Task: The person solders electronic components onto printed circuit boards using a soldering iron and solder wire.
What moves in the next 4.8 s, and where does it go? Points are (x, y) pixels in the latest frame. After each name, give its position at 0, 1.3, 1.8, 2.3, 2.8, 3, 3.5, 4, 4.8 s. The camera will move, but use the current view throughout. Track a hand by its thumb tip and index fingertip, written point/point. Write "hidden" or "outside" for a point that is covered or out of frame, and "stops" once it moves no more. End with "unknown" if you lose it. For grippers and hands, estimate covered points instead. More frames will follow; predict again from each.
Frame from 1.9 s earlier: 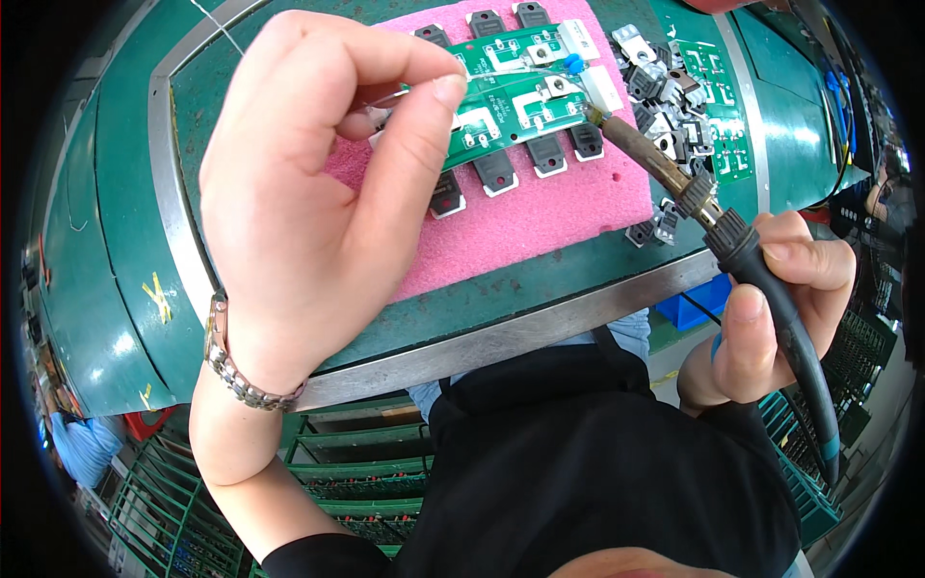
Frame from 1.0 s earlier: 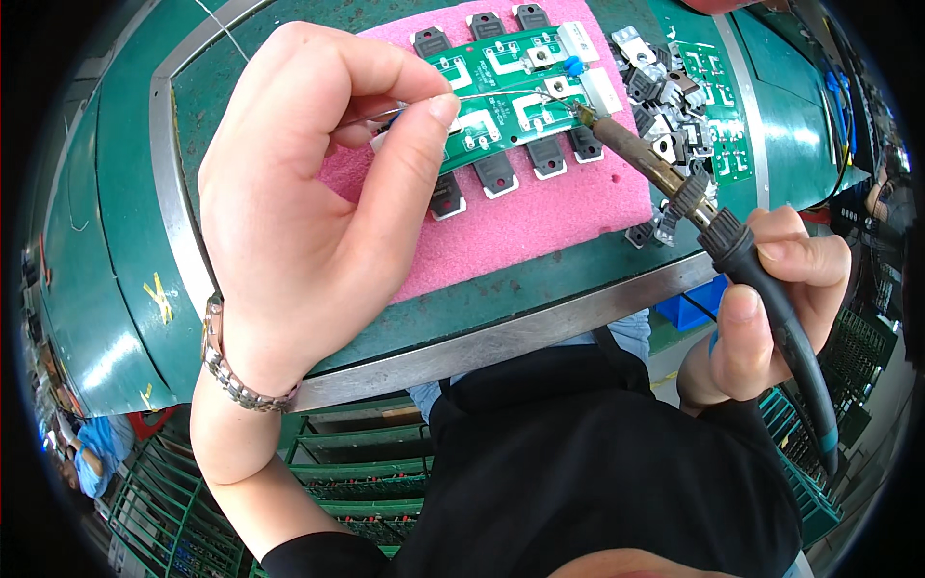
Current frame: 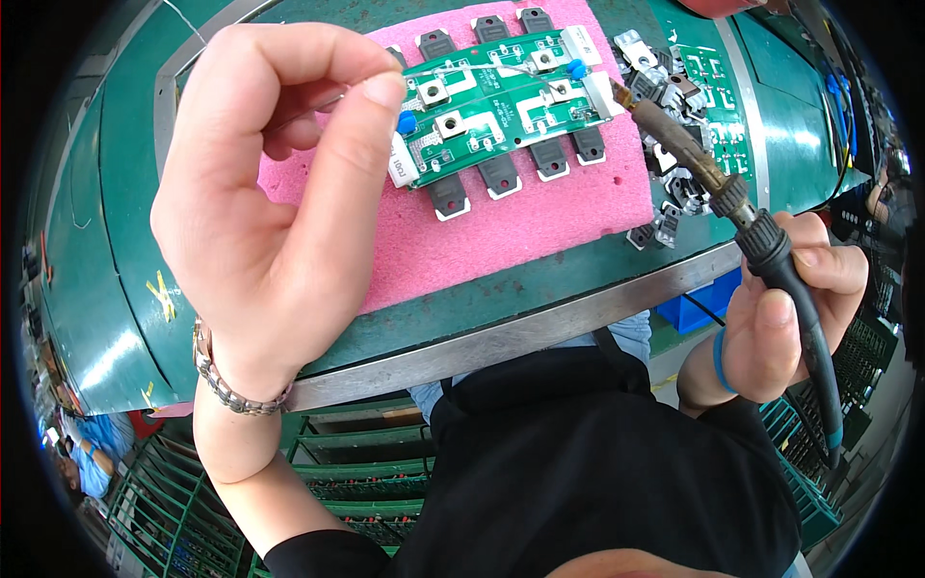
soldering iron with black handle: (760, 240) (708, 241) (712, 238) (705, 237) (707, 238) (705, 238) (759, 244) (750, 244) (723, 243)
length of silver solder wire: (341, 98) (330, 88) (363, 117) (366, 126) (382, 128) (373, 123) (329, 134) (326, 133) (367, 143)
left hand: (366, 92)/(361, 71) (359, 86)/(359, 74) (399, 111)/(388, 104) (401, 120)/(393, 117) (407, 125)/(403, 118) (400, 120)/(396, 113) (491, 251)/(506, 240) (479, 243)/(503, 239) (392, 137)/(399, 128)
right hand: (770, 319)/(803, 250) (716, 303)/(765, 243) (721, 305)/(769, 244) (713, 306)/(760, 243) (712, 307)/(762, 246) (713, 306)/(761, 242) (771, 324)/(803, 251) (761, 331)/(792, 260) (725, 311)/(769, 255)

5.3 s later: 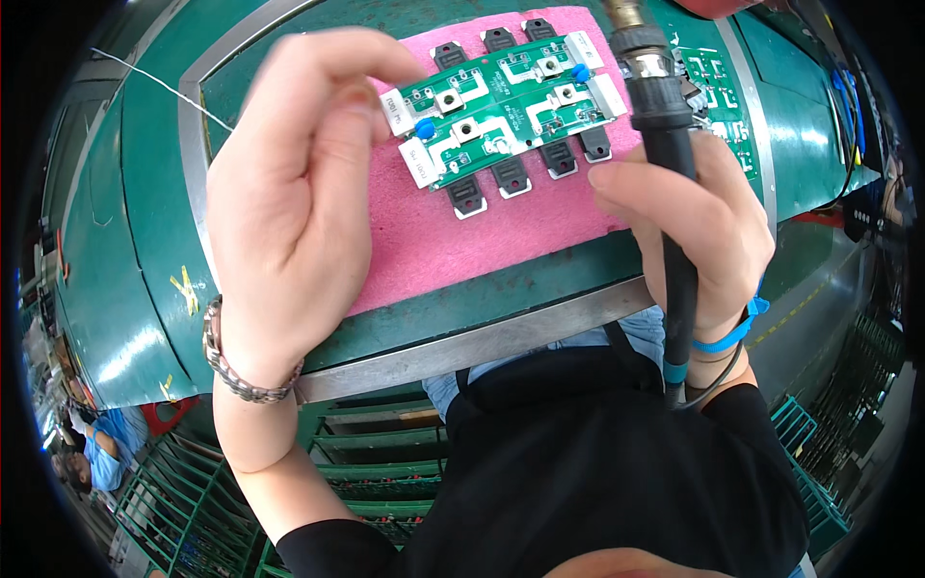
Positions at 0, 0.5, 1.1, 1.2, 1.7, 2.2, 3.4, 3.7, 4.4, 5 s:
soldering iron with black handle: (662, 123) (646, 98) (747, 172) (748, 169) (729, 162) (728, 160) (721, 199) (712, 195) (709, 190) (706, 197)
length of silver solder wire: (231, 130) (233, 143) (412, 65) (415, 87) (283, 132) (241, 141) (463, 135) (472, 139) (343, 148) (364, 150)
left hand: (377, 105)/(400, 76) (416, 183)/(413, 75) (330, 122)/(365, 63) (388, 176)/(429, 127) (476, 189)/(478, 143) (432, 205)/(431, 118) (424, 139)/(432, 121) (425, 146)/(440, 131) (391, 118)/(390, 105) (400, 135)/(393, 136)
right hand: (597, 193)/(606, 168) (565, 169)/(614, 135) (763, 249)/(778, 148) (756, 244)/(777, 161) (718, 227)/(758, 161) (732, 225)/(755, 153) (765, 234)/(749, 169) (753, 228)/(740, 166) (757, 225)/(741, 162) (756, 241)/(735, 163)

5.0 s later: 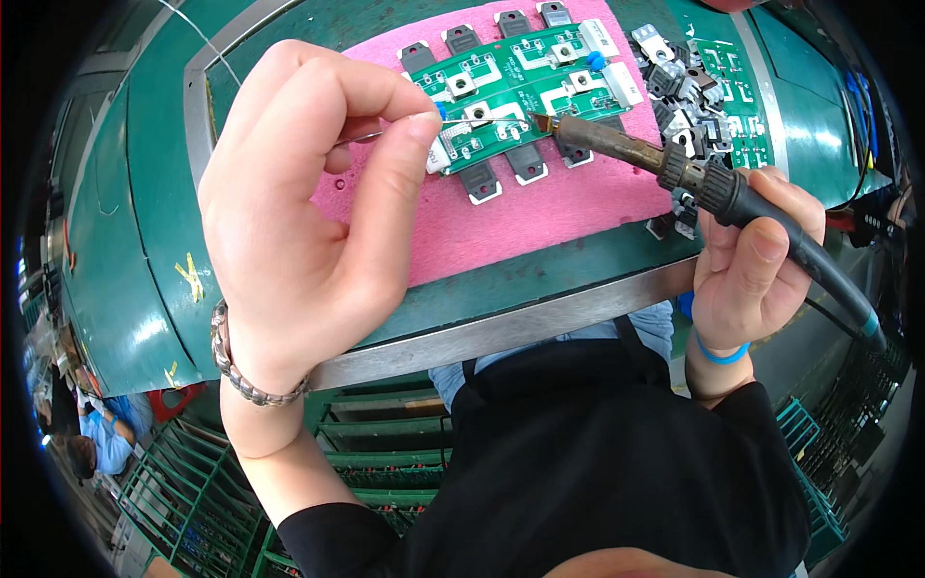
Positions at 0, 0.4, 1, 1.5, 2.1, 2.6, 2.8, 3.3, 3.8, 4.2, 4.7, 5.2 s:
soldering iron with black handle: (724, 194) (711, 186) (722, 188) (715, 191) (707, 191) (735, 201) (709, 197) (696, 192) (738, 204) (694, 204) (682, 198) (748, 238)
length of silver solder wire: (373, 134) (378, 137) (311, 132) (373, 138) (395, 150) (364, 134) (365, 142) (388, 148) (349, 121) (369, 144) (386, 150) (355, 131)
left hand: (410, 119)/(403, 120) (414, 120)/(408, 122) (362, 106)/(358, 88) (402, 129)/(402, 120) (420, 139)/(422, 134) (397, 121)/(387, 121) (402, 129)/(393, 129) (406, 139)/(409, 139) (371, 114)/(362, 115) (425, 140)/(418, 146) (397, 141)/(395, 143) (381, 122)/(371, 123)
right hand: (774, 242)/(754, 161) (756, 228)/(741, 162) (760, 222)/(742, 154) (763, 234)/(743, 161) (763, 236)/(738, 159) (785, 256)/(756, 172) (761, 245)/(740, 166) (746, 238)/(728, 162) (799, 266)/(767, 176) (739, 256)/(727, 171) (723, 247)/(722, 168) (807, 320)/(780, 197)

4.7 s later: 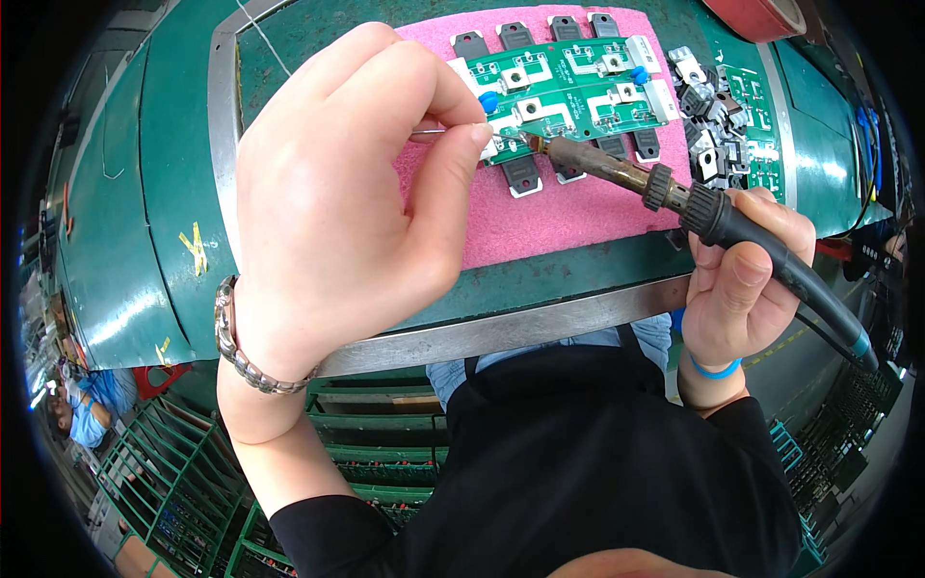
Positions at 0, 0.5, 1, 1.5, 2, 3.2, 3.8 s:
soldering iron with black handle: (707, 211) (762, 252) (706, 223) (701, 223) (730, 236) (678, 235) (734, 189)
length of silver solder wire: (431, 131) (405, 107) (418, 128) (438, 142) (381, 104) (287, 96) outside
left hand: (442, 124)/(443, 126) (432, 103)/(425, 101) (488, 124)/(483, 122) (487, 126)/(483, 124) (409, 86)/(410, 90) (444, 146)/(465, 144) outside
right hand: (742, 258)/(743, 187) (813, 329)/(792, 218) (749, 284)/(741, 191) (727, 287)/(745, 198) (760, 317)/(763, 204) (715, 304)/(716, 193) (778, 246)/(766, 189)

